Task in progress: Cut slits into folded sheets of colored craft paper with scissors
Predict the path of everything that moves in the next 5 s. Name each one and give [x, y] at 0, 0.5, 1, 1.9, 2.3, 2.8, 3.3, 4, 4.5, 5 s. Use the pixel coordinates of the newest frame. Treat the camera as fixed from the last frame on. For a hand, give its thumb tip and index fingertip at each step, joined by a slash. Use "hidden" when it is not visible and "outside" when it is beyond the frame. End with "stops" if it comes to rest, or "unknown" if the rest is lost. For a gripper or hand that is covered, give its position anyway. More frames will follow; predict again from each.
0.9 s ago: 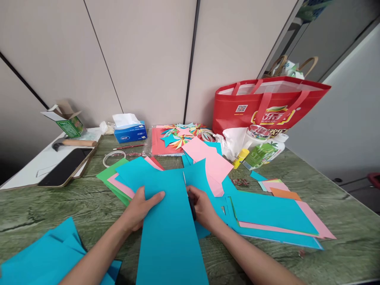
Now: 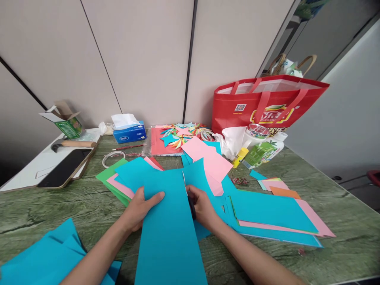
black-handled scissors: [189, 198] [190, 197] [190, 196] [190, 197] [191, 192] [198, 186] [204, 182] [221, 171] [181, 198] [180, 205]
turquoise paper rectangle: [167, 227] [168, 228] [168, 228] [168, 228] [169, 225] [172, 198] [193, 197] [203, 172] [205, 176] [205, 176]
turquoise paper half-sheet: [199, 184] [201, 186] [201, 186] [202, 194] [202, 222] [202, 222] [202, 222] [202, 222] [192, 215] [193, 215]
left hand: [166, 191]/[164, 184] [166, 191]/[163, 186] [167, 193]/[165, 186] [166, 191]/[161, 186] [165, 190]/[160, 185] [156, 181]/[155, 186] [167, 195]/[167, 182] [166, 198]/[168, 181] [159, 190]/[162, 176] [153, 193]/[162, 179]
right hand: [177, 204]/[180, 198] [178, 203]/[182, 198] [178, 204]/[181, 199] [179, 202]/[184, 199] [182, 194]/[186, 196] [187, 190]/[189, 187] [203, 190]/[205, 178] [224, 173]/[224, 163] [181, 208]/[180, 196] [192, 218]/[179, 204]

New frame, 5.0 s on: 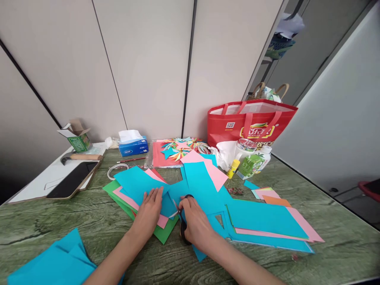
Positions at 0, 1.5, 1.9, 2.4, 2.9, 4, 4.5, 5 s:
black-handled scissors: [181, 214] [210, 188] [215, 185] [212, 203] [212, 186] [221, 181] [193, 206] [189, 210]
creased turquoise paper square: [141, 186] [183, 189] [199, 192] [194, 206] [182, 195] [175, 177] [149, 156] [161, 162]
left hand: [156, 202]/[164, 189] [180, 233]/[196, 224] [160, 203]/[156, 176] [173, 215]/[175, 185] [171, 206]/[174, 203] [160, 189]/[162, 180] [145, 177]/[144, 170] [152, 182]/[151, 173]
right hand: [193, 226]/[180, 212] [210, 185]/[196, 179] [207, 185]/[206, 178] [196, 194]/[192, 192] [200, 186]/[204, 181] [210, 179]/[211, 175] [189, 216]/[184, 209] [184, 220]/[178, 212]

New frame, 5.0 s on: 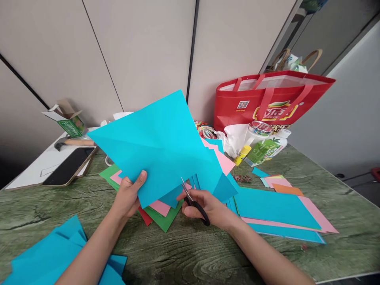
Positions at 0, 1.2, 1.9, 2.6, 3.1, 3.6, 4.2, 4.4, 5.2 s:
creased turquoise paper square: [159, 148] [165, 150] [165, 149] [165, 150] [165, 150] [168, 152] [168, 152] [168, 152] [171, 156]
left hand: [148, 172]/[148, 160] [148, 173]/[148, 161] [149, 173]/[149, 162] [149, 173]/[149, 162] [150, 174]/[149, 163] [151, 175]/[151, 163] [152, 176]/[152, 163] stops
right hand: [185, 212]/[179, 202] [185, 214]/[180, 202] [185, 213]/[181, 204] [184, 212]/[181, 206] [183, 211]/[183, 207] [183, 214]/[179, 202] [181, 211]/[182, 206] [181, 210]/[183, 207] [182, 212]/[185, 208]

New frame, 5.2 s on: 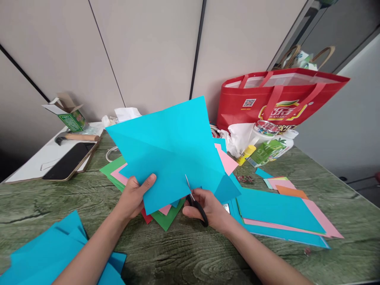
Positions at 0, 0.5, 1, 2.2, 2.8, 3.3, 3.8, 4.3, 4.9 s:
left hand: [155, 175]/[155, 161] [154, 175]/[155, 160] [155, 174]/[156, 161] [162, 178]/[162, 164] [160, 178]/[160, 163] [162, 178]/[161, 165] [154, 175]/[154, 161] [153, 173]/[152, 159] [156, 176]/[156, 161]
right hand: [184, 212]/[187, 207] [182, 209]/[183, 204] [183, 208]/[183, 205] [184, 208]/[190, 212] [184, 207]/[189, 213] [182, 207]/[188, 212] [183, 213]/[185, 204] [188, 207]/[189, 201] [193, 215]/[184, 177]

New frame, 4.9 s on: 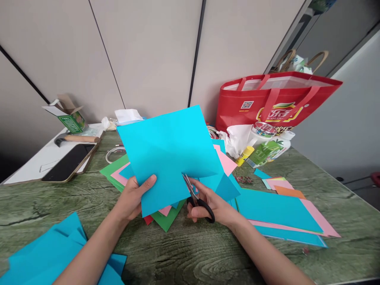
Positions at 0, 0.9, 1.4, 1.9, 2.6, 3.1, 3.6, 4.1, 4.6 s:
creased turquoise paper square: [171, 158] [178, 165] [178, 165] [178, 166] [178, 166] [178, 166] [176, 171] [181, 176] [180, 175]
left hand: [157, 177]/[156, 162] [166, 184]/[165, 169] [165, 185]/[165, 169] [166, 184]/[165, 168] [165, 184]/[164, 168] [163, 184]/[163, 167] [160, 178]/[160, 163] [166, 182]/[165, 168] [164, 183]/[164, 167]
right hand: [193, 215]/[184, 178] [188, 212]/[187, 196] [186, 212]/[187, 198] [185, 211]/[186, 198] [185, 208]/[186, 200] [186, 208]/[189, 200] [185, 204]/[187, 201] [188, 216]/[180, 198] [187, 211]/[180, 196]

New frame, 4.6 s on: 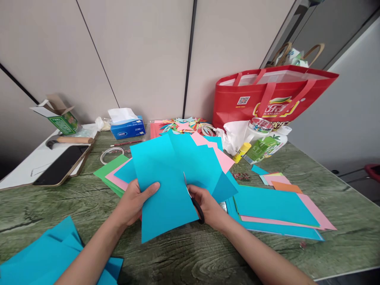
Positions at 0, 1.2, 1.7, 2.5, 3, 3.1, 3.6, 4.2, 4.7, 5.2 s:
left hand: [159, 183]/[159, 167] [158, 184]/[157, 165] [158, 184]/[156, 165] [159, 184]/[158, 166] [158, 183]/[157, 166] [158, 183]/[158, 167] [161, 185]/[160, 169] [163, 187]/[163, 170] [162, 186]/[165, 173] [162, 187]/[162, 169]
right hand: [183, 212]/[176, 196] [183, 212]/[177, 199] [182, 211]/[180, 202] [182, 209]/[186, 204] [181, 206]/[184, 205] [181, 206]/[184, 205] [184, 208]/[180, 198] [183, 205]/[182, 198] [182, 205]/[183, 200] [182, 205]/[184, 201]

